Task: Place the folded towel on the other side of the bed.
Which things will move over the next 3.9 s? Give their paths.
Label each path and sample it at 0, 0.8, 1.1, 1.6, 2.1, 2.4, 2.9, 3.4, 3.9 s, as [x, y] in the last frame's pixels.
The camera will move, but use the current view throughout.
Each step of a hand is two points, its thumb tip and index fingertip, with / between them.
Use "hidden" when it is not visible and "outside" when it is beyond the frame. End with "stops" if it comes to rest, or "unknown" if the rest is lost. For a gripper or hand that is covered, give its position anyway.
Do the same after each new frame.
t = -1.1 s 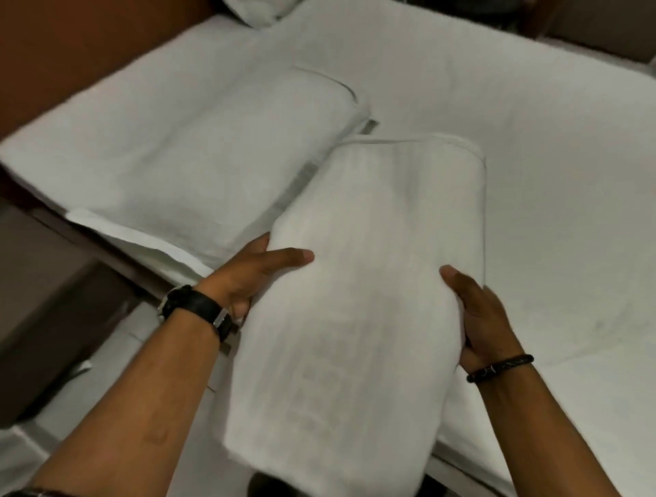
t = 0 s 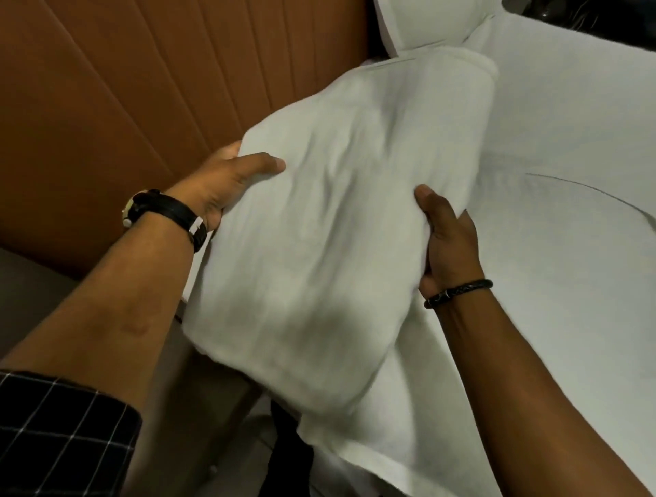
folded white towel: [343, 225] [281, 208] [288, 212] [288, 212] [288, 212] [288, 212] [288, 212] hidden hidden
white striped pillow: [554, 328] [554, 328] [554, 328] [554, 328] [488, 308] [503, 330] [478, 274] [261, 181] [259, 185]
left hand: [281, 165]/[284, 149] [278, 212]/[261, 191] [261, 227]/[235, 207] [275, 219]/[255, 206] [491, 289]/[435, 250] [496, 288]/[438, 269] [422, 194]/[406, 176] [238, 125]/[223, 110] [244, 158]/[231, 140]
right hand: [414, 194]/[414, 185] [275, 168]/[284, 151] [317, 147]/[339, 128] [323, 169]/[346, 160] [571, 296]/[635, 317] [617, 337]/[603, 360] [604, 252]/[604, 255] [331, 178]/[347, 186] [326, 196]/[344, 205]

